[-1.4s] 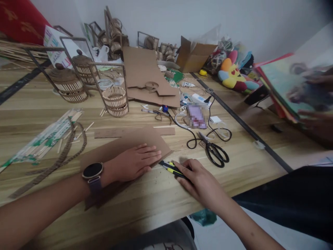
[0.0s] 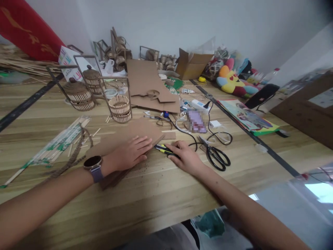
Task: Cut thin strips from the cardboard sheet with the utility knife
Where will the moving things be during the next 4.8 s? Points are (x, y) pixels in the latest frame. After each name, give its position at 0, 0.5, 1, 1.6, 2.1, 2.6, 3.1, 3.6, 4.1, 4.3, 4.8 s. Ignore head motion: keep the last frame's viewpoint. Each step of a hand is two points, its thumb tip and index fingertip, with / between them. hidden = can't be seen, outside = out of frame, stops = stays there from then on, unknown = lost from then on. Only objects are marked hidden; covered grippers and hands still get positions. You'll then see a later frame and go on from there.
yellow and black utility knife: (166, 151) (166, 153) (162, 154) (160, 159) (157, 161) (155, 165) (153, 168) (151, 170) (150, 172) (151, 172) (160, 170)
left hand: (148, 157)/(153, 146) (147, 159)/(152, 148) (147, 159)/(152, 148) (147, 158)/(152, 149) (146, 158)/(152, 148) (146, 157)/(152, 148) (146, 156)/(152, 148) (146, 155)/(152, 148) (146, 154)/(152, 147) (136, 147)/(137, 135) (117, 138)/(115, 140)
right hand: (170, 155)/(165, 144) (169, 157)/(164, 147) (168, 161)/(162, 150) (165, 164)/(159, 153) (162, 168)/(156, 156) (160, 172)/(154, 159) (158, 175)/(151, 162) (156, 177)/(149, 163) (157, 180)/(149, 166) (159, 179)/(152, 165) (166, 177)/(159, 164)

